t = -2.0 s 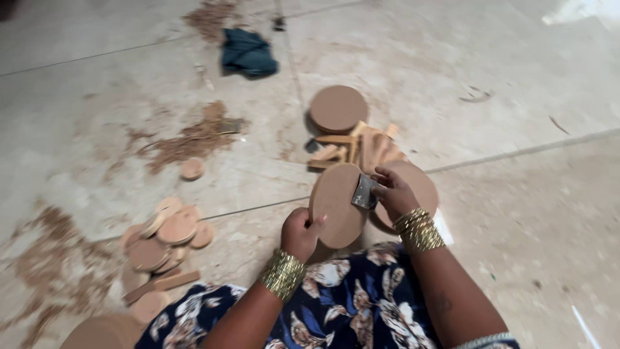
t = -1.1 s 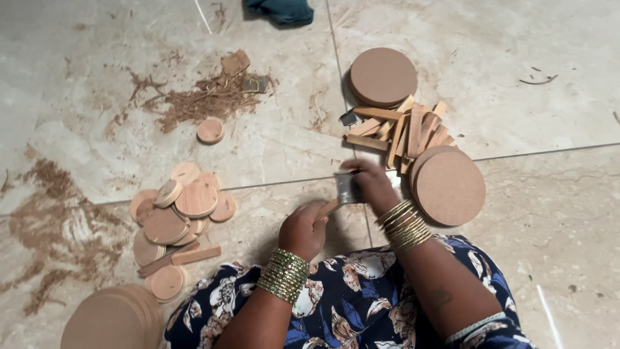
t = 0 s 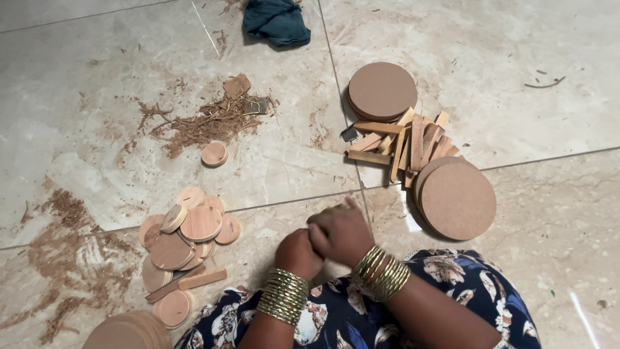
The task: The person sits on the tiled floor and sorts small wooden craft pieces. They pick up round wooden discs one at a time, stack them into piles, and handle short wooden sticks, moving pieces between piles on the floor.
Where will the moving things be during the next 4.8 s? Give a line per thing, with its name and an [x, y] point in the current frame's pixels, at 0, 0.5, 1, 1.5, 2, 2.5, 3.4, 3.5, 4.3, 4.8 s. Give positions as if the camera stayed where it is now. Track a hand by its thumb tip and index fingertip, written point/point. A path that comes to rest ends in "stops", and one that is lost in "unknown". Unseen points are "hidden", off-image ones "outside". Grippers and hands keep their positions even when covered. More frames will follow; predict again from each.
large round wooden disc: [334, 235] [330, 241] [329, 243] [315, 241] [326, 233] [335, 233] [340, 223] [335, 227] [336, 222] [337, 219]
left hand: [321, 241]/[316, 242] [328, 251]/[326, 239] [330, 247]/[328, 242] [319, 247]/[320, 241] [329, 239]/[327, 228] [336, 241]/[331, 228] [333, 235]/[327, 223] [335, 240]/[331, 231] [338, 242]/[332, 239] [333, 231]/[327, 220]
right hand: [312, 224]/[313, 222] [334, 212]/[329, 221] [328, 213]/[333, 221] [318, 220]/[319, 225] [336, 194]/[330, 201] [343, 192]/[337, 204] [357, 181]/[357, 199] [341, 195]/[346, 208] [323, 213]/[333, 216] [350, 181]/[349, 191]

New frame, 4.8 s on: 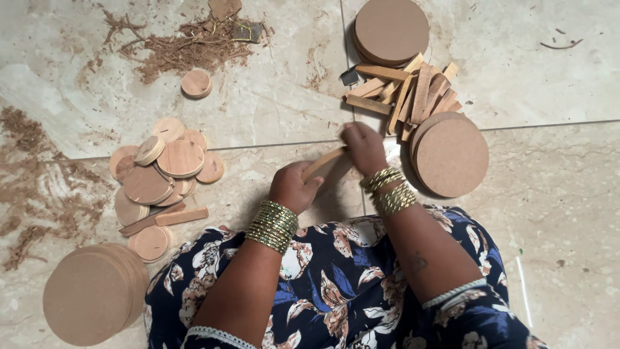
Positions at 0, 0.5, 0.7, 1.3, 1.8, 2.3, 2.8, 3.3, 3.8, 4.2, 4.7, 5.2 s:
left hand: [322, 179]/[316, 167] [325, 176]/[315, 165] [322, 180]/[318, 177] [318, 176]/[319, 159] [325, 174]/[322, 169] [315, 177]/[317, 167] [328, 171]/[326, 158] [324, 171]/[322, 167] [325, 171]/[322, 163] [333, 173]/[330, 161] [330, 171]/[325, 167] [332, 176]/[324, 171]
right hand: [345, 128]/[342, 140] [362, 123]/[345, 143] [321, 154]/[324, 160] [360, 118]/[343, 140] [318, 134]/[323, 141] [331, 126]/[327, 137] [345, 133]/[334, 136] [318, 147]/[316, 144] [319, 134]/[319, 128] [338, 126]/[328, 136] [311, 154]/[312, 155] [348, 126]/[343, 132]

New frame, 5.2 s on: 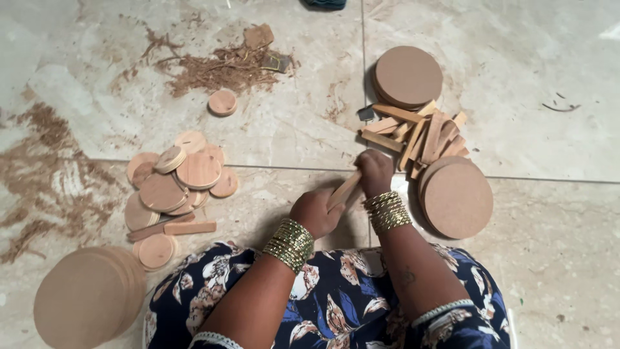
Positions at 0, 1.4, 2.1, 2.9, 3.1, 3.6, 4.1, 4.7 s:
large round wooden disc: [344, 193] [337, 172] [332, 191] [348, 186] [346, 186] [342, 186] [329, 180] [319, 182]
left hand: [342, 207]/[333, 200] [334, 177]/[321, 166] [335, 191]/[331, 167] [341, 201]/[338, 191] [331, 201]/[331, 195] [337, 204]/[337, 189] [330, 196]/[328, 182] [322, 191]/[325, 180]
right hand: [361, 160]/[355, 165] [367, 159]/[357, 162] [353, 159]/[355, 145] [367, 156]/[359, 168] [331, 175]/[333, 177] [371, 149]/[351, 163] [351, 147]/[337, 158] [337, 157]/[326, 162]

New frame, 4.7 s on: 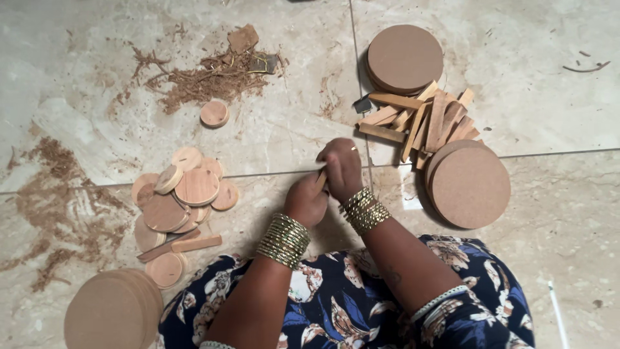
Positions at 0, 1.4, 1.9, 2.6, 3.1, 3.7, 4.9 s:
large round wooden disc: [321, 181] [351, 174] [342, 189] [339, 189] [338, 194] [339, 195] [356, 178]
left hand: [324, 190]/[327, 178] [344, 187]/[341, 175] [306, 191]/[280, 177] [333, 188]/[336, 188] [338, 201]/[335, 187] [343, 208]/[341, 201] [346, 198]/[339, 185]
right hand: [333, 156]/[324, 160] [385, 129]/[376, 117] [417, 163]/[401, 169] [357, 158]/[356, 133] [349, 161]/[342, 171] [346, 176]/[349, 185] [404, 141]/[386, 145]

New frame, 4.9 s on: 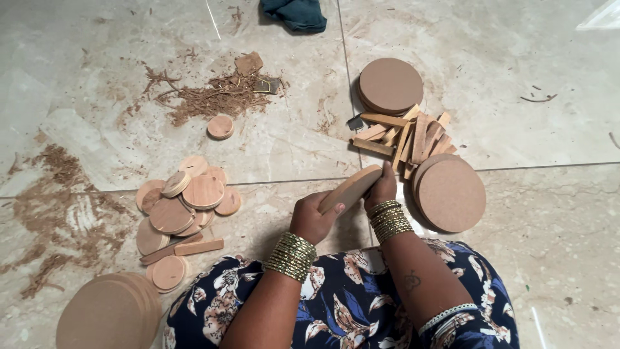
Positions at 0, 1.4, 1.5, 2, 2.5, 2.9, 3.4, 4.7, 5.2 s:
large round wooden disc: [350, 190] [339, 200] [338, 202] [341, 201] [344, 200] [340, 198] [335, 196] [105, 319] [92, 327]
left hand: [342, 206]/[335, 194] [331, 214]/[326, 202] [330, 215]/[324, 202] [337, 211]/[332, 205] [336, 213]/[333, 199] [334, 210]/[331, 205] [326, 194]/[322, 184] [133, 307]/[141, 294] [129, 306]/[129, 296]
right hand: [391, 158]/[376, 162] [344, 171]/[342, 188] [352, 165]/[347, 179] [316, 191]/[322, 191] [365, 159]/[358, 165] [317, 183]/[320, 184] [367, 151]/[356, 153] [161, 266]/[152, 247] [150, 272]/[116, 266]

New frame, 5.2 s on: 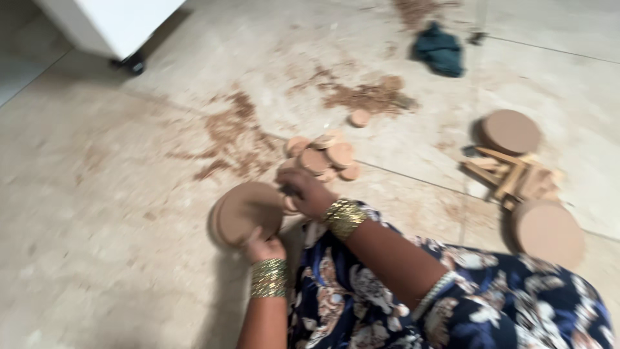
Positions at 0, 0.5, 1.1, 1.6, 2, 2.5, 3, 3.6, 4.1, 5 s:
large round wooden disc: [251, 212] [257, 218] [275, 206] stops
large round wooden disc: [550, 236] [550, 236] [550, 236] [533, 246] [517, 248] [553, 252] [547, 258] [468, 204] [429, 211] [442, 204]
small dark sandpaper piece: hidden [282, 191] [508, 206] [523, 226] [537, 250] hidden hidden [488, 224] hidden hidden
left hand: [256, 220]/[254, 215] [253, 215]/[253, 209] [336, 183]/[329, 169] [483, 229]/[477, 224] [492, 252]/[479, 252] [513, 247]/[494, 237] [523, 258]/[500, 239] [453, 205]/[450, 200] [430, 217]/[433, 217] [417, 218]/[413, 216]
right hand: [293, 196]/[280, 180] [287, 197]/[275, 176] [516, 206]/[526, 192] [524, 228]/[524, 220] [532, 248]/[537, 248] [520, 242]/[528, 237] [571, 268]/[574, 266] [496, 219]/[494, 209] [443, 199]/[441, 184] [426, 198]/[421, 198]

